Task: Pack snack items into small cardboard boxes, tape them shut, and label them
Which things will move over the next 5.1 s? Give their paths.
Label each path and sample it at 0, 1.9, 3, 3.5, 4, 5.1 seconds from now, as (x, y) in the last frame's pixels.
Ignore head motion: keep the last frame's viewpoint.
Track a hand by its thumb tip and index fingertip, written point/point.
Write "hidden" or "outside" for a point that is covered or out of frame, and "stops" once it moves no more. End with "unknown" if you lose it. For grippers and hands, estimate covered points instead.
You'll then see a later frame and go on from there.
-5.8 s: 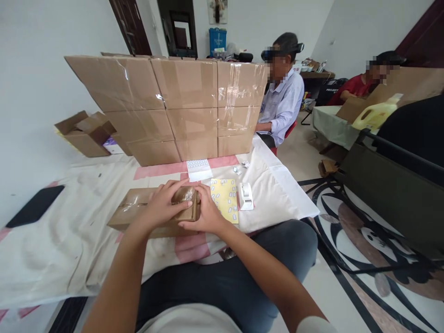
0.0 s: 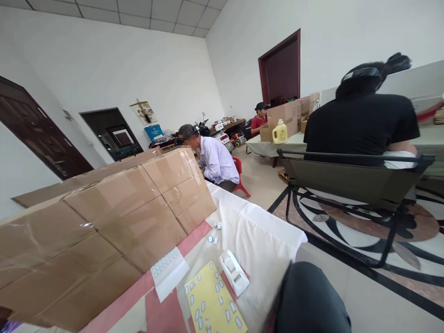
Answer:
taped small cardboard box: hidden (148, 265) (218, 185) (216, 178) (215, 186) (215, 186)

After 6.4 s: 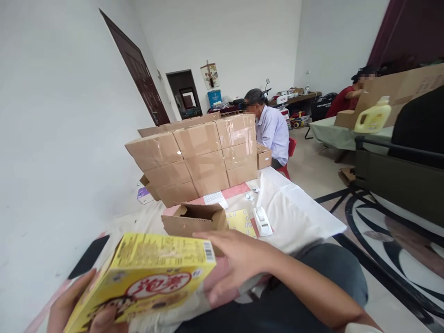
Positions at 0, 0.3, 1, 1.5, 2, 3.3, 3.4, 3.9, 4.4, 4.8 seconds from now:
cardboard box with printed flap: (196, 220) (196, 220) (202, 243) (199, 249) (202, 250) (204, 249) (204, 249) (207, 245) (204, 249) (208, 255)
yellow snack box: (142, 279) (184, 228) (201, 217) (199, 228) (199, 229) (204, 238) (204, 237) (211, 234) (209, 237) (208, 243)
left hand: (110, 293)/(85, 273) (163, 244)/(156, 219) (189, 253)/(194, 254) (197, 261)/(202, 262) (198, 262)/(202, 264) (187, 259)/(192, 236) (188, 262)/(191, 238) (189, 260)/(186, 229) (185, 258)/(181, 230) (189, 266)/(193, 238)
right hand: (215, 290)/(196, 237) (215, 245)/(216, 212) (220, 227)/(217, 209) (219, 235)/(213, 210) (218, 232)/(209, 214) (221, 237)/(214, 230) (222, 236)/(214, 230) (232, 228)/(222, 224) (231, 231)/(218, 222) (230, 234)/(214, 233)

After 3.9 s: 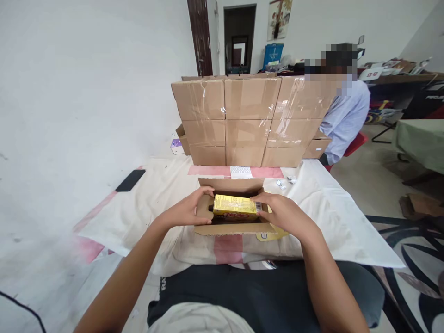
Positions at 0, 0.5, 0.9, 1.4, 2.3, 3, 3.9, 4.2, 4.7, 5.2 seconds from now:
cardboard box with printed flap: (232, 217) (229, 220) (230, 226) (229, 219) (229, 216) (226, 221) stops
yellow snack box: (236, 207) (233, 209) (230, 214) (232, 209) (233, 208) (226, 210) stops
left hand: (210, 222)/(213, 192) (207, 219)/(207, 191) (208, 226)/(215, 203) (208, 218)/(214, 206) (208, 212)/(214, 201) (208, 217)/(214, 206) (211, 212)/(218, 203) (213, 215)/(221, 206) (214, 215)/(223, 208) (219, 205)/(226, 199)
right hand: (261, 211)/(250, 202) (259, 213)/(246, 199) (257, 215)/(239, 207) (260, 214)/(244, 203) (261, 211)/(245, 203) (244, 212)/(239, 210) (244, 201)/(240, 201) (246, 211)/(238, 197) (248, 202)/(247, 211) (261, 205)/(256, 216)

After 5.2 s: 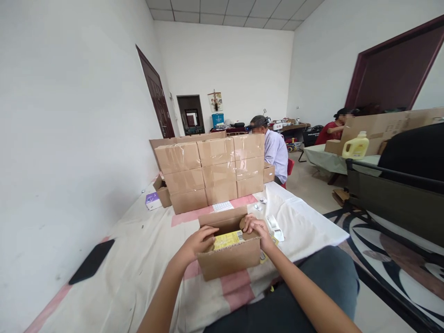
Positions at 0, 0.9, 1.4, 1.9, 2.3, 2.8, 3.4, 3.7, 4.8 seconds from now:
cardboard box with printed flap: (228, 252) (230, 246) (229, 241) (228, 237) (220, 229) (200, 235) stops
left hand: (217, 237)/(221, 232) (191, 230)/(207, 235) (204, 241)/(209, 240) (232, 246)/(230, 228) (225, 237)/(221, 223) (221, 236)/(220, 218) (282, 237)/(271, 212) (281, 237)/(271, 212) (287, 250)/(275, 215)
right hand: (250, 222)/(249, 235) (262, 232)/(252, 224) (252, 228)/(249, 213) (267, 209)/(268, 203) (278, 208)/(277, 211) (273, 213)/(274, 216) (275, 210)/(276, 210) (273, 212)/(275, 211) (277, 210)/(278, 210)

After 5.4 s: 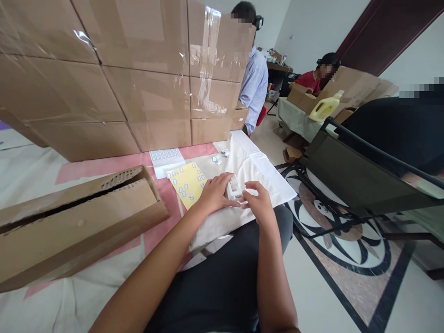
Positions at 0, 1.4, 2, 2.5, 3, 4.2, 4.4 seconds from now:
left hand: (239, 206)/(235, 175) (237, 182)/(233, 178) stops
right hand: (243, 191)/(244, 185) (243, 192)/(242, 186) (237, 194)/(242, 193) (237, 196)/(243, 198) (241, 197)/(243, 199) (239, 188)/(241, 191) (238, 193)/(242, 194)

